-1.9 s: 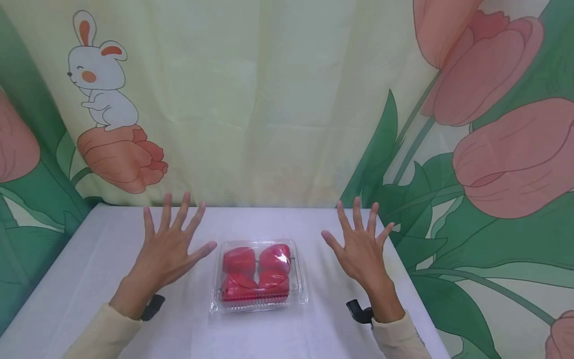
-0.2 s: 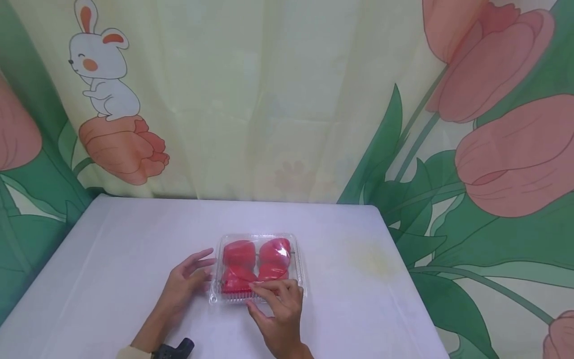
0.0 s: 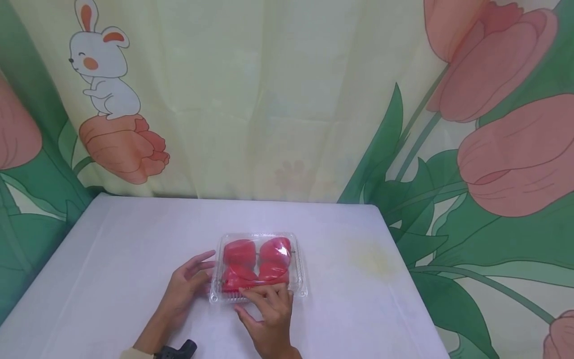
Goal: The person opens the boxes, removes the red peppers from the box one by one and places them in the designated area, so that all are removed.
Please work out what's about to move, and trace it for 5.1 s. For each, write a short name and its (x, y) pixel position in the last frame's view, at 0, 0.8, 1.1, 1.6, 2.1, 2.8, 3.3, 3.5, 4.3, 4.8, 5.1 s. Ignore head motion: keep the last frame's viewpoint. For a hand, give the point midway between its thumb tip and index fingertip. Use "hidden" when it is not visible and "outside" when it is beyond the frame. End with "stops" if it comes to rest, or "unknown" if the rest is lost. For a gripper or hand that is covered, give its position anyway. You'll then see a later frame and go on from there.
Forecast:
right hand: (239, 298) (229, 302) (230, 299) (236, 298) (240, 294) (243, 282) (244, 273) (244, 272) (245, 261) (247, 245) (260, 226)

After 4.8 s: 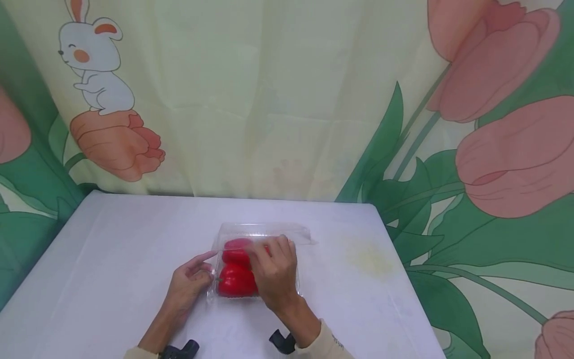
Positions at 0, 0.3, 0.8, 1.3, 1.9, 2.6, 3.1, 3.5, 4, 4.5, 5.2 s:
clear plastic clamshell box: (257, 261) (257, 259) (255, 255) stops
right hand: (247, 247) (260, 228) (281, 206) (296, 193) (305, 189) (304, 189) (298, 198) (295, 207) (293, 213) stops

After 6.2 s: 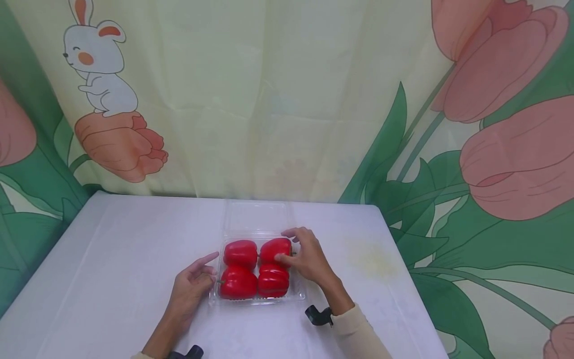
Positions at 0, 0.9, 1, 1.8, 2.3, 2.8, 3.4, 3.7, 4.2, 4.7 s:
red bell pepper: (275, 250) (277, 250) (277, 250) (279, 246) (283, 242) (294, 239) (311, 239) (315, 241) (321, 244) (321, 247)
right hand: (282, 248) (282, 251) (282, 251) (284, 247) (289, 243) (300, 239) (318, 239) (322, 240) (328, 242) (328, 245)

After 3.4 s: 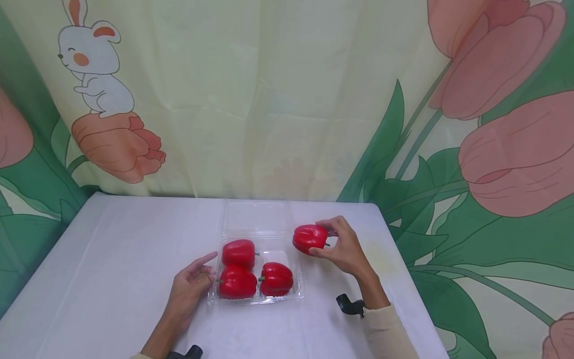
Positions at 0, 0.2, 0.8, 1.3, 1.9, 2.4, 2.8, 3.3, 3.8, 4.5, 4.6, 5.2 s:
red bell pepper: (309, 238) (313, 240) (319, 243) (319, 246) stops
right hand: (317, 238) (321, 238) (326, 241) (327, 244) (326, 245) (325, 245) (320, 242) (300, 256) (278, 272) (271, 278) stops

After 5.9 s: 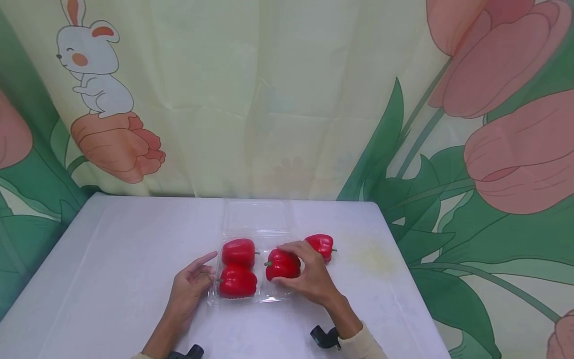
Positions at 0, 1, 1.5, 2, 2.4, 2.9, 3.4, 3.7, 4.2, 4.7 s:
red bell pepper: (283, 265) (322, 264) (325, 271) stops
right hand: (278, 266) (318, 262) (322, 270) (321, 273) (320, 273) (320, 271) (318, 265) (306, 264) (278, 268) (257, 273)

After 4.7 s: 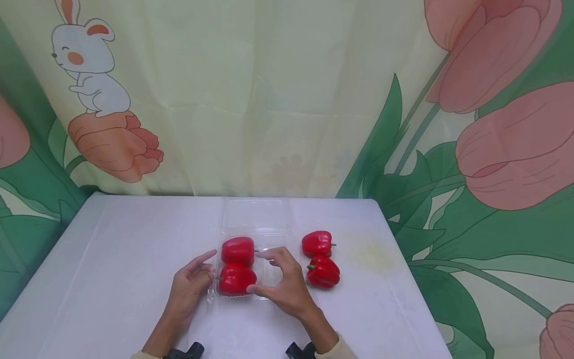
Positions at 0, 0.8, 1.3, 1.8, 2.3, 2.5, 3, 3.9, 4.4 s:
red bell pepper: (238, 278) (237, 277) (236, 277) (237, 276) (241, 273) (246, 270) (264, 259) (300, 240) (316, 238)
right hand: (255, 271) (236, 276) (233, 277) (234, 276) (240, 272) (245, 268) (263, 260) (303, 240) (320, 236)

